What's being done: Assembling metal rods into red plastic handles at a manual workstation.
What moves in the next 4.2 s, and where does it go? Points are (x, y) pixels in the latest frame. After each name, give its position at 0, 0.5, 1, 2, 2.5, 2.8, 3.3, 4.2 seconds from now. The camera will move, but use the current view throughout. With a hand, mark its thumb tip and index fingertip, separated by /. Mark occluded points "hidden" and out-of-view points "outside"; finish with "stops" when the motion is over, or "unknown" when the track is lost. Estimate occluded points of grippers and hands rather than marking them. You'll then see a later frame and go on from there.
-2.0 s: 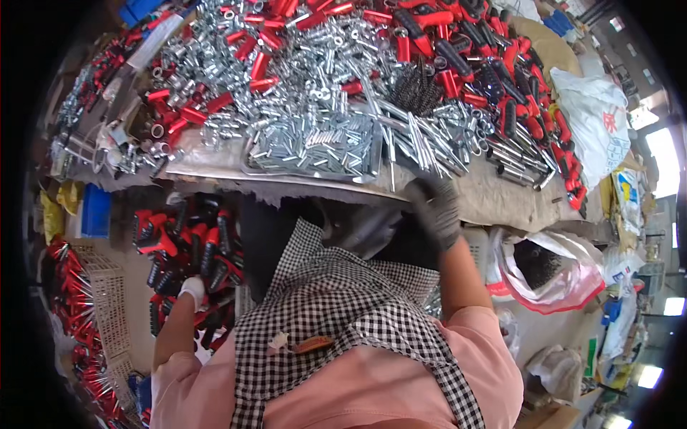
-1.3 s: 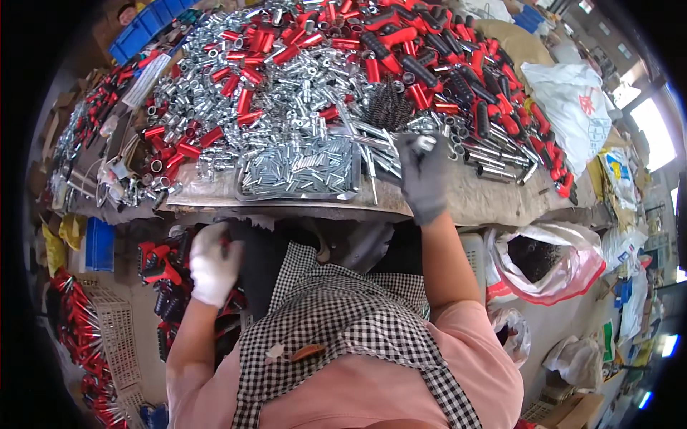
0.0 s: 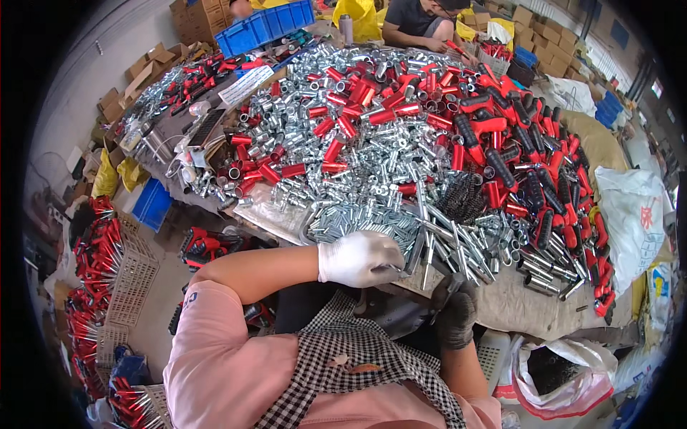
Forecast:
grooved steel rod: (444, 296) (515, 257) (453, 264) (479, 259) (428, 287) (412, 299) (491, 314) (448, 295)
chrome metal tube: (540, 286) (540, 286) (540, 286) (540, 286) (540, 286) (540, 286) (550, 274) (419, 247)
left hand: (392, 278)/(398, 267) (422, 97)/(408, 84) (442, 142)/(441, 139) (456, 148)/(454, 139) (400, 276)/(415, 265) (395, 309)/(410, 295) (541, 289)/(545, 271) (415, 249)/(426, 239)
right hand: (463, 294)/(446, 284) (524, 254)/(528, 237) (452, 282)/(453, 270) (481, 288)/(472, 273) (432, 309)/(437, 282) (405, 316)/(421, 279) (482, 331)/(497, 321) (445, 311)/(457, 301)

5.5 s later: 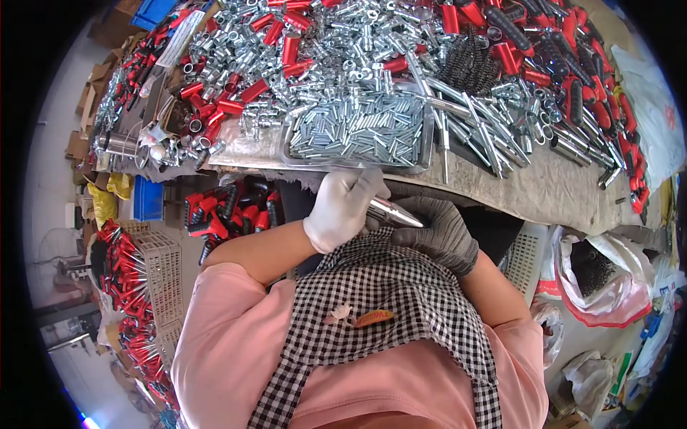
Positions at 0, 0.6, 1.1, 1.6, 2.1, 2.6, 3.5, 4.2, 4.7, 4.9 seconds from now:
grooved steel rod: hidden (435, 206) (455, 179) (528, 198) (523, 203) (445, 228) hidden hidden hidden hidden
chrome metal tube: (391, 211) (374, 182) (403, 89) (396, 81) stops
chrome metal tube: (571, 151) (571, 151) (571, 151) (584, 141) (551, 116) (396, 202) (430, 180) (424, 193) (424, 197) (429, 195)
left hand: (374, 168)/(381, 199) (344, 141)/(354, 164) (401, 54)/(384, 51) (575, 153)/(575, 139) (563, 106)/(556, 96) (365, 197)/(377, 189) (400, 131)/(412, 121) (380, 112)/(388, 99) (402, 124)/(412, 113) (403, 124)/(409, 117)
right hand: (395, 240)/(391, 208) (430, 224)/(426, 195) (464, 202)/(462, 185) (530, 220)/(526, 206) (521, 227)/(527, 216) (431, 239)/(438, 221) (440, 204)/(445, 187) (428, 214)/(433, 191) (427, 220)/(430, 199) (431, 216)/(437, 194)

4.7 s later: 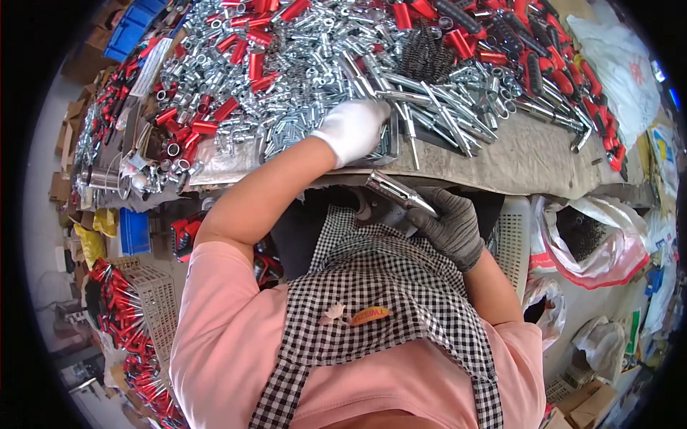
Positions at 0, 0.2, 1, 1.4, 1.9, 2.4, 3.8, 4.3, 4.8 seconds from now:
chrome metal tube: (401, 193) (408, 191) (384, 227) (372, 245) (359, 255) (328, 240) (346, 193) (369, 180) (336, 224)
red cylindrical sleeve: (255, 66) (255, 66) (255, 66) (255, 66) (255, 66) (255, 66) (255, 66) (227, 70) (208, 153)
left hand: (371, 125)/(380, 113) (370, 123)/(376, 115) (376, 246)/(377, 213) (362, 261)/(369, 230) (352, 266)/(355, 243) (324, 251)/(320, 226) (319, 192)/(327, 140) (233, 74)/(223, 66) (194, 173)/(189, 146)
right hand: (408, 215)/(408, 194) (412, 211)/(415, 189) (393, 243)/(396, 211) (378, 258)/(384, 236) (370, 258)/(373, 239) (345, 252)/(347, 229) (383, 229)/(373, 200) (402, 224)/(388, 199) (372, 249)/(353, 232)

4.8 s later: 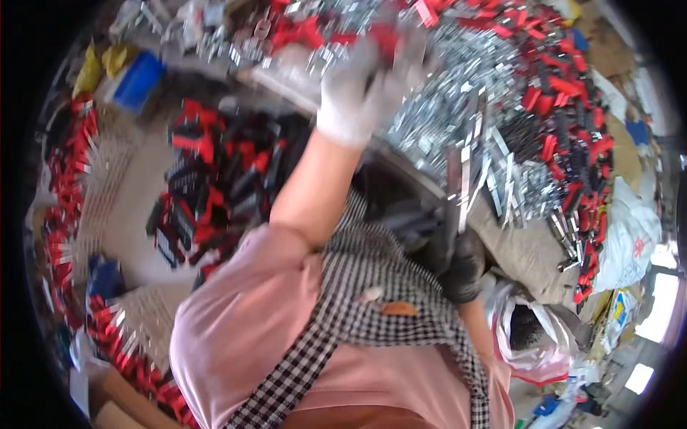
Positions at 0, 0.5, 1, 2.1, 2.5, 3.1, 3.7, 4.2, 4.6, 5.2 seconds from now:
chrome metal tube: (455, 198) (431, 155) (340, 48) (414, 140) (458, 182) (443, 219) (474, 206) (477, 184) (496, 179) (484, 193)
red cylindrical sleeve: (383, 41) hidden hidden hidden (344, 121) (408, 146) (480, 165) (473, 134) (491, 129) (479, 140)
left hand: (384, 43)/(400, 19) (447, 90)/(474, 70) (371, 239)/(397, 189) outside/(403, 426) (318, 112)/(336, 96) (391, 150)/(419, 106) (478, 165)/(489, 124) (493, 99)/(504, 119) (521, 161)/(505, 109) (483, 166)/(487, 111)
right hand: (479, 239)/(443, 212) (451, 191)/(429, 173) (351, 105)/(356, 76) (409, 177)/(376, 164) (462, 228)/(445, 200) (450, 267)/(444, 234) (466, 233)/(448, 205) (461, 202)/(454, 172) (488, 202)/(470, 172) (487, 218)/(464, 192)

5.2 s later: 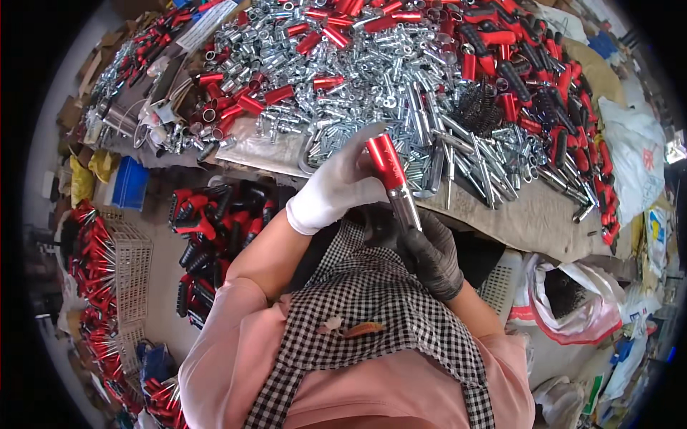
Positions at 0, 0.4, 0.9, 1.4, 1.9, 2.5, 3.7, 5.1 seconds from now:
chrome metal tube: (405, 209) (402, 213) (397, 216) (396, 218) (388, 215) (377, 262) hidden hidden
red cylindrical sleeve: (385, 162) (381, 166) (381, 171) (374, 175) (380, 176) (400, 217) (435, 210) (380, 247)
left hand: (383, 189)/(385, 131) (389, 198)/(385, 127) (392, 195)/(388, 145) (380, 204)/(384, 144) (362, 155)/(393, 149) (406, 245)/(403, 243) (428, 224)/(423, 209) (359, 250)/(361, 237)
right hand: (412, 232)/(396, 213) (411, 234)/(391, 214) (408, 234)/(381, 227) (400, 237)/(384, 226) (388, 237)/(373, 215) (480, 95)/(489, 96) (465, 208)/(458, 187) (424, 270)/(415, 240)

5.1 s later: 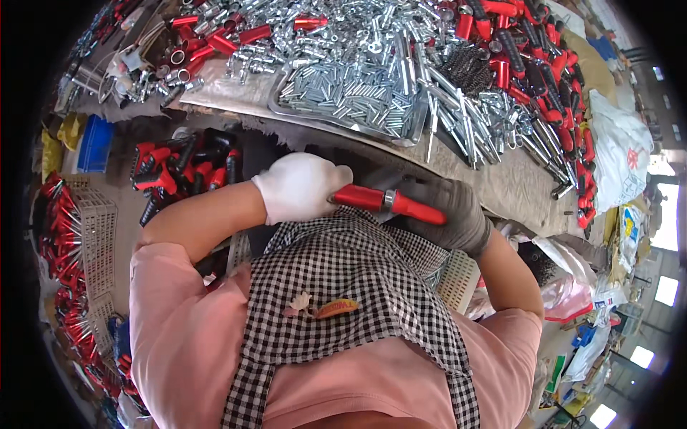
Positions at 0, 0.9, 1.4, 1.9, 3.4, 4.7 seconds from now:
chrome metal tube: hidden hidden hidden hidden (331, 153) (389, 178)
red cylindrical sleeve: (359, 197) (363, 161) (369, 182) (360, 201) (289, 199) hidden
red and black plastic handle: (421, 210) (411, 201) (417, 208) (411, 202) (268, 222) (279, 231)
left hand: (332, 202)/(335, 186) (335, 149)/(338, 134) (329, 176)/(327, 163) (326, 215)/(329, 196) (340, 170)/(350, 162) (402, 208)/(396, 181)
right hand: (411, 226)/(402, 189) (400, 211)/(378, 173) (402, 218)/(393, 189) (393, 216)/(385, 189) (496, 103)/(507, 94) (514, 137)/(519, 110)

